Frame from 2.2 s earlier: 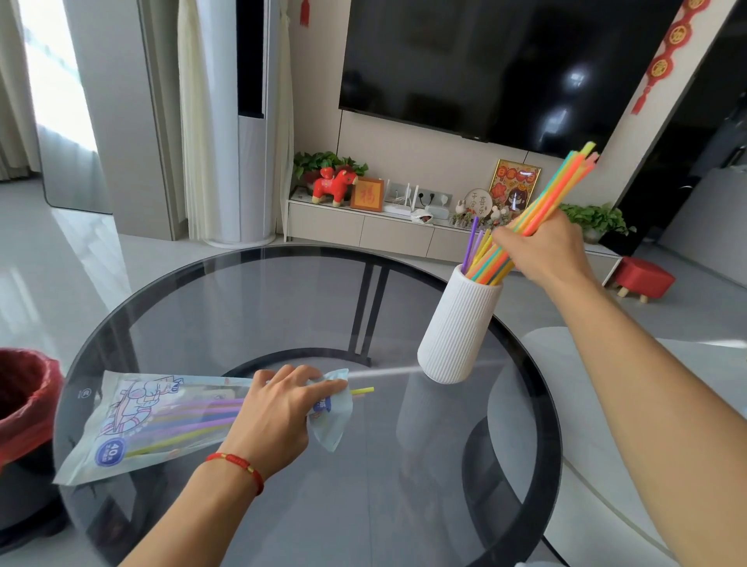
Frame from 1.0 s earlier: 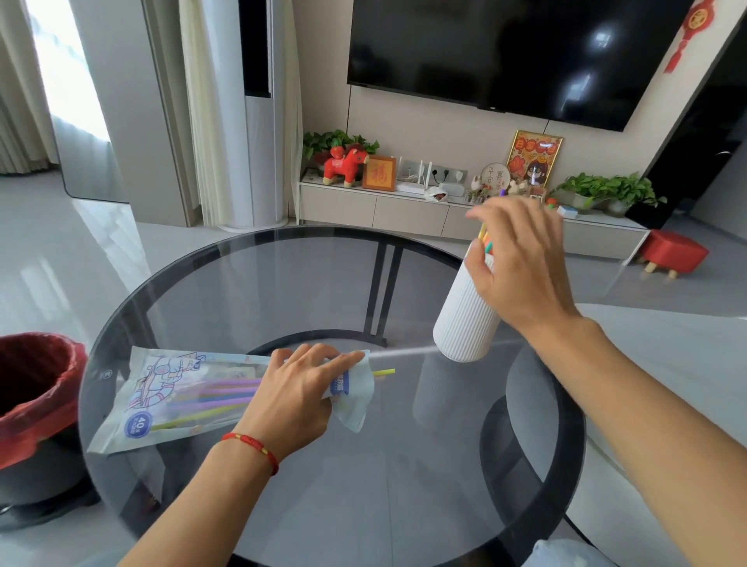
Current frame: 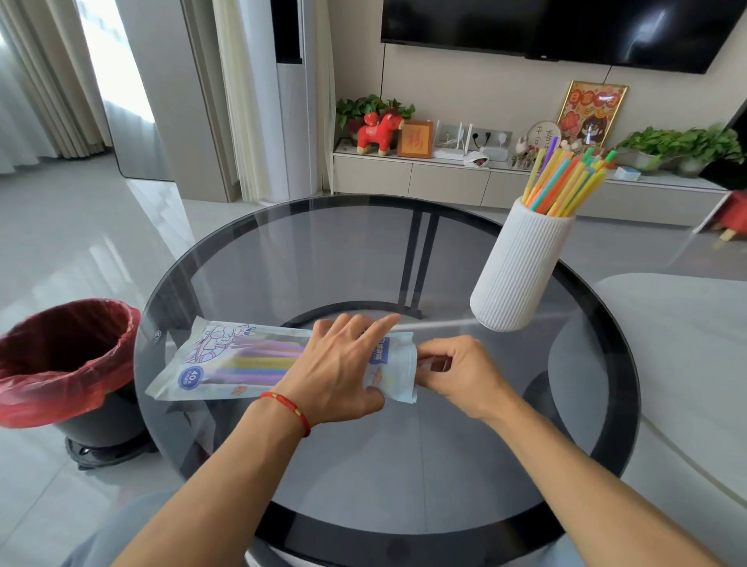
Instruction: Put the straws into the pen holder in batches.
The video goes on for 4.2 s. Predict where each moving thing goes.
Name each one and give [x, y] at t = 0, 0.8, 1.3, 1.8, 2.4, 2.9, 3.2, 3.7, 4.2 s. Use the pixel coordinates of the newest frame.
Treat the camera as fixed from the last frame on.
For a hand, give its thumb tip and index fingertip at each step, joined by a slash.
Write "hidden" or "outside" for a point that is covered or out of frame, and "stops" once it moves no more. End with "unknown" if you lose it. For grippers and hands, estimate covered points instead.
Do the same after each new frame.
light blue plastic straw package: [284, 364] [262, 366] [260, 367] [268, 360] [255, 367] stops
bunch of yellow, purple and blue straws: [292, 367] [394, 348] [404, 328] [500, 325] [585, 280] [536, 296] [670, 176] [638, 106] [598, 137]
left hand: [376, 392]/[393, 315] [359, 352]/[387, 326] [345, 333]/[382, 316] [353, 347]/[390, 321] [343, 354]/[379, 323] [341, 359]/[379, 329] stops
right hand: [402, 374]/[396, 360] [495, 342]/[482, 335] [498, 316]/[461, 322] [486, 307]/[476, 318] [557, 266]/[549, 285] [507, 300]/[501, 326] [594, 195]/[572, 218] [597, 132]/[576, 158] [574, 115]/[680, 43]

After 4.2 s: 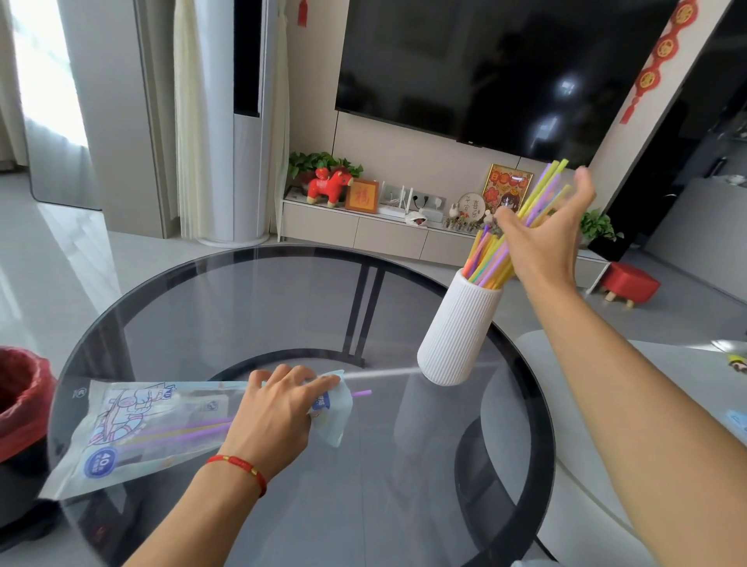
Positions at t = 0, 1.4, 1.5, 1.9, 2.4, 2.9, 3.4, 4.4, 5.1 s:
light blue plastic straw package: [196, 427] [227, 414] [228, 416] [233, 355] [254, 308] [242, 315] [204, 373] [202, 403] [202, 403]
bunch of yellow, purple and blue straws: [516, 231] [487, 271] stops
bunch of purple and yellow straws: [222, 426] [222, 426] [222, 426] [276, 373] [317, 363] [318, 374] [412, 393] [548, 390] [638, 226]
left hand: [296, 418]/[333, 383] [322, 436]/[339, 357] [324, 446]/[340, 360] [310, 421]/[354, 354] [297, 395]/[379, 340] [292, 392]/[369, 337] [263, 417]/[314, 333] [453, 419]/[435, 428] [404, 399]/[409, 356]
right hand: [498, 212]/[566, 173] [385, 376]/[377, 367] [372, 389]/[366, 386] [360, 395]/[350, 390] [367, 383]/[352, 387] [360, 388]/[357, 389] [449, 384]/[447, 384] [458, 385]/[452, 396] [554, 229]/[545, 241]

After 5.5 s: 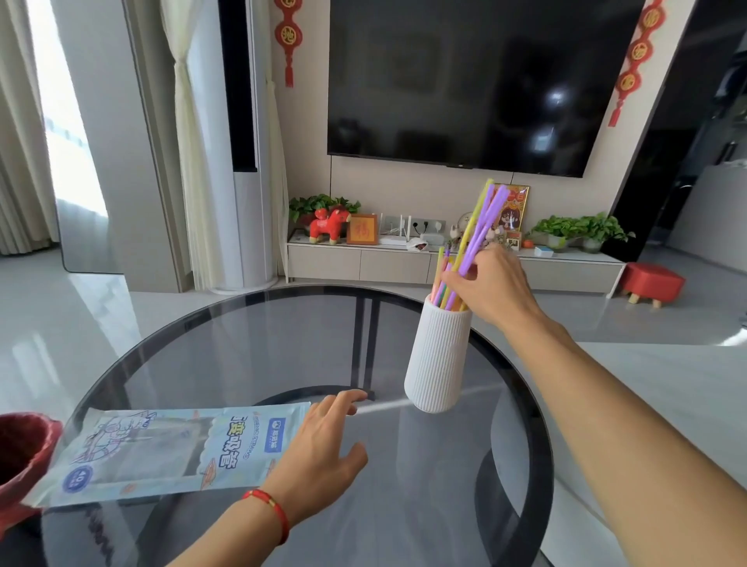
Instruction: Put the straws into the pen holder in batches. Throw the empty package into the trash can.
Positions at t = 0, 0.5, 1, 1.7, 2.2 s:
light blue plastic straw package: [177, 451] [177, 451] [177, 451] [195, 450] [36, 485]
bunch of purple and yellow straws: [473, 246] [444, 291] [437, 301] [437, 301] hidden
left hand: [366, 438]/[368, 391] [344, 443]/[350, 399] [302, 449]/[309, 407] [232, 478]/[228, 427] [87, 485]/[63, 458]
right hand: [444, 269]/[460, 282] [447, 259]/[446, 233] [423, 286]/[416, 256] [287, 407]/[301, 379] [159, 432]/[159, 448]

